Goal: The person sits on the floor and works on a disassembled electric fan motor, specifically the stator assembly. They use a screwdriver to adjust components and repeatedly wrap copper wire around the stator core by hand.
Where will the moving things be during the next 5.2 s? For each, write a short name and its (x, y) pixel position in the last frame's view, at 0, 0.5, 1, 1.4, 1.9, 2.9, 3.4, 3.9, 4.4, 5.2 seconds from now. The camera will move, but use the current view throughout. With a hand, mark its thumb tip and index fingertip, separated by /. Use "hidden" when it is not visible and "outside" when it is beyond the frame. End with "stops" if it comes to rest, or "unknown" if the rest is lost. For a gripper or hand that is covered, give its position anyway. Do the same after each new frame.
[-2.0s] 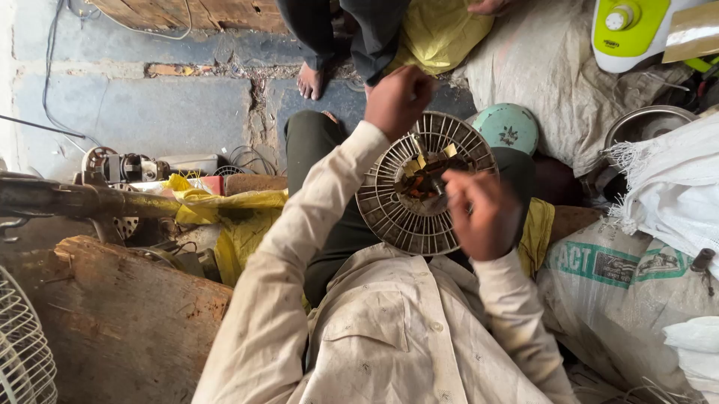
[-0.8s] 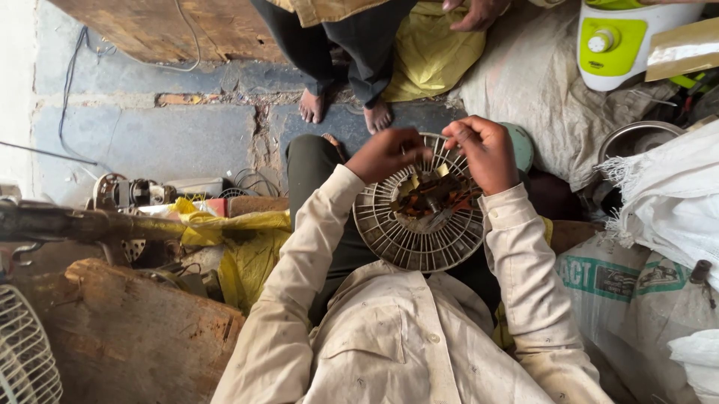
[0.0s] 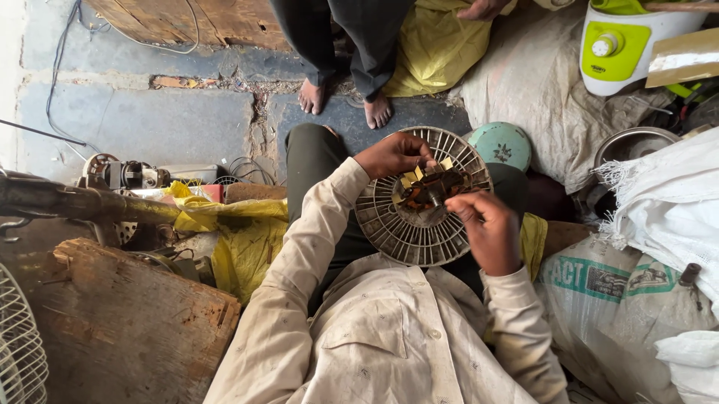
thin copper wire: (442, 191) (428, 207) (431, 191) (406, 174) (412, 148) (467, 116) (445, 114) (453, 144) (452, 146) (444, 188)
left hand: (432, 165)/(432, 168) (413, 200)/(415, 183) (429, 211)/(427, 205) (393, 158)/(385, 168) (405, 116)/(398, 115) (483, 74)/(477, 71) (440, 89)/(434, 98) (441, 158)/(439, 163) (436, 162)/(436, 165) (443, 161)/(437, 166)
right hand: (454, 201)/(451, 199) (440, 213)/(438, 210) (452, 181)/(436, 175) (422, 206)/(424, 196) (422, 214)/(426, 192) (461, 151)/(460, 151) (463, 126)/(453, 134) (473, 121)/(464, 128) (472, 116)/(462, 124) (443, 220)/(442, 215)

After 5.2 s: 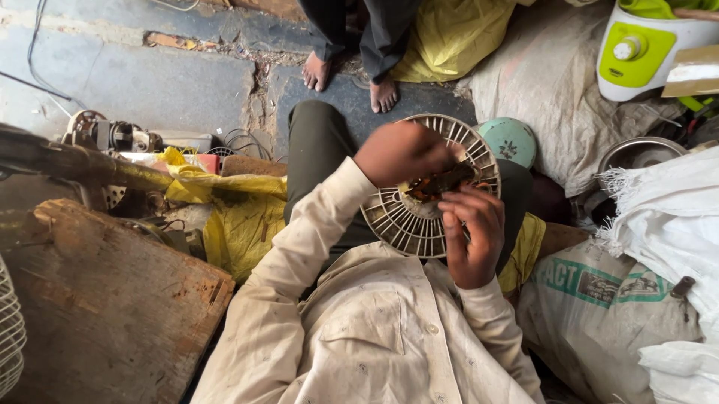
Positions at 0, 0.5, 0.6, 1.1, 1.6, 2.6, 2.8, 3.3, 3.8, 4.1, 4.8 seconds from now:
thin copper wire: (449, 180) (455, 170) (457, 154) hidden hidden hidden hidden hidden hidden hidden hidden
left hand: (450, 152)/(443, 157) (475, 152)/(477, 146) (465, 132)/(465, 129) (379, 88)/(391, 82) (382, 75)/(386, 85) (401, 204)/(409, 202) (407, 211)/(417, 206) (409, 197)/(409, 201) (407, 199)/(404, 202) (419, 200)/(412, 207) (322, 104)/(315, 86)
right hand: (446, 212)/(444, 207) (441, 203)/(438, 198) (434, 203)/(432, 197) (425, 202)/(426, 189) (431, 215)/(441, 202) (490, 212)/(505, 202) (481, 202)/(503, 183) (481, 174)/(495, 166) (487, 155)/(491, 163) (484, 158)/(488, 167) (488, 159)/(494, 166)

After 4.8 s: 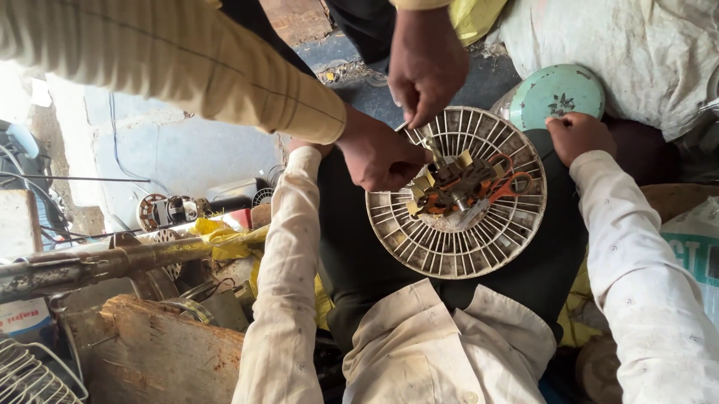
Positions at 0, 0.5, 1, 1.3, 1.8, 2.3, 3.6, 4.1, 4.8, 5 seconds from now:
thin copper wire: hidden hidden hidden hidden hidden hidden (539, 168) (452, 168) (489, 155) (487, 150)
left hand: (343, 121)/(332, 105) (344, 120)/(334, 123) (348, 120)/(338, 126) (351, 122)/(342, 125) (354, 122)/(345, 122) (340, 113)/(337, 112) (532, 198)/(524, 184) (405, 167)/(405, 164) (449, 157)/(442, 150) (450, 160)/(445, 155)
right hand: (548, 122)/(558, 126) (542, 124)/(552, 123) (505, 165)/(510, 160) (511, 175)/(516, 175) (538, 189)/(540, 201) (584, 141)/(572, 147) (554, 165)/(556, 160) (503, 176)/(509, 152) (552, 150)/(522, 153) (555, 144)/(524, 146)

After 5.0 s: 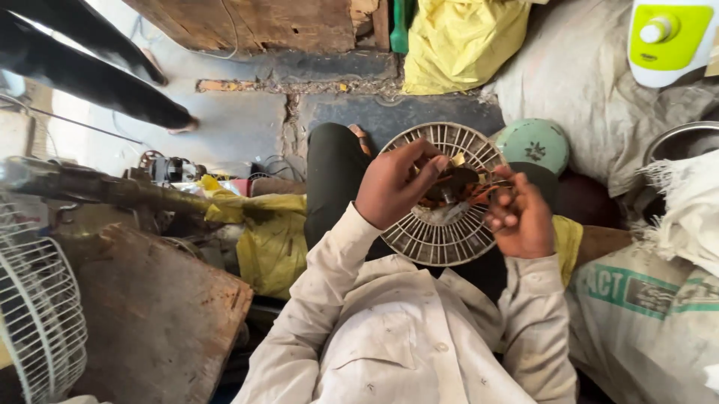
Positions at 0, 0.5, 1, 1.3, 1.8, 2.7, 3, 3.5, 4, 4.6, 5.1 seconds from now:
thin copper wire: (472, 167) (450, 172) (466, 168) (468, 165) (491, 166) (418, 128) (419, 126) (466, 97) (471, 105) (471, 121) (476, 172)
left hand: (443, 162)/(439, 159) (421, 166)/(423, 161) (427, 164)/(426, 159) (457, 153)/(456, 145) (521, 148)/(517, 150) (389, 71)/(392, 65) (390, 68)/(391, 63) (472, 19)/outside outside (467, 147)/(457, 139) (464, 164)/(461, 150)
right hand: (526, 177)/(501, 174) (509, 182)/(483, 182) (518, 175)/(505, 172) (494, 192)/(484, 187) (478, 187)/(465, 182) (445, 213)/(446, 189) (446, 214)/(444, 187) (460, 213)/(458, 187) (458, 121)/(461, 123) (492, 99)/(482, 103) (500, 176)/(493, 177)

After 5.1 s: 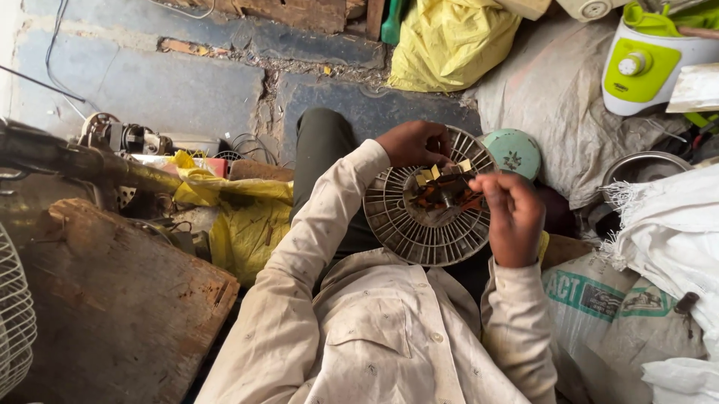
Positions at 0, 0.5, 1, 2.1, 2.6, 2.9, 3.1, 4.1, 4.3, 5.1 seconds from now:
thin copper wire: (461, 175) (454, 197) (433, 152) (490, 109) (459, 158) (444, 197) (442, 201) (425, 163) (433, 153) (456, 137)
left hand: (446, 165)/(445, 151) (456, 146)/(447, 153) (431, 118)/(424, 119) (552, 68)/(537, 61) (440, 169)/(432, 158) (434, 168)/(435, 158) (430, 165)/(432, 160) (421, 130)/(411, 131) (427, 115)/(415, 115) (458, 95)/(447, 98)
right hand: (488, 182)/(480, 182) (467, 220)/(463, 214) (438, 209)/(439, 199) (466, 128)/(461, 135) (484, 138)/(471, 147) (457, 209)/(454, 207) (442, 225)/(442, 219) (433, 218)/(433, 210) (441, 217)/(443, 205) (465, 205)/(469, 188)

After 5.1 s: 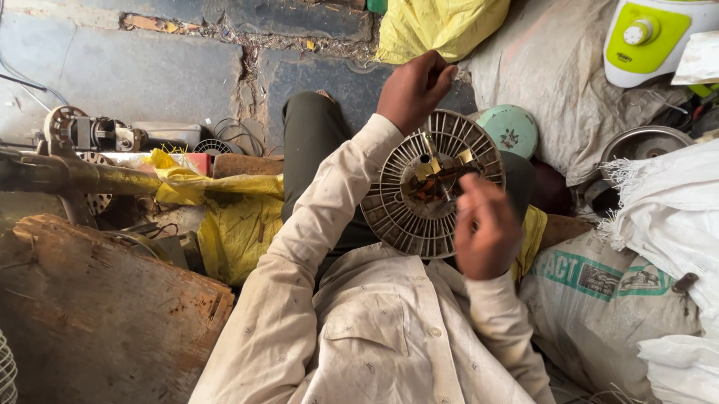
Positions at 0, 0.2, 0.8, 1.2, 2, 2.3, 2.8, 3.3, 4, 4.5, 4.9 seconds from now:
thin copper wire: (452, 118) (458, 113) (486, 97) (465, 74) (452, 113) (453, 121) (460, 154) (441, 187) (439, 191) (414, 110) (430, 101)
left hand: (453, 73)/(441, 75) (457, 70)/(445, 74) (472, 58)/(460, 62) (475, 8)/(460, 24) (450, 112)/(427, 86) (440, 148)/(406, 103) (443, 148)/(421, 136) (434, 140)/(417, 132) (473, 144)/(474, 145) (409, 48)/(406, 52) (428, 25)/(425, 32)
right hand: (463, 192)/(467, 174) (466, 145)/(475, 136) (509, 113)/(502, 120) (469, 116)/(470, 111) (472, 103)/(456, 108) (468, 99)/(467, 90) (478, 167)/(484, 155) (445, 215)/(452, 204) (432, 217)/(444, 204) (433, 192)/(433, 177) (441, 196)/(443, 178)

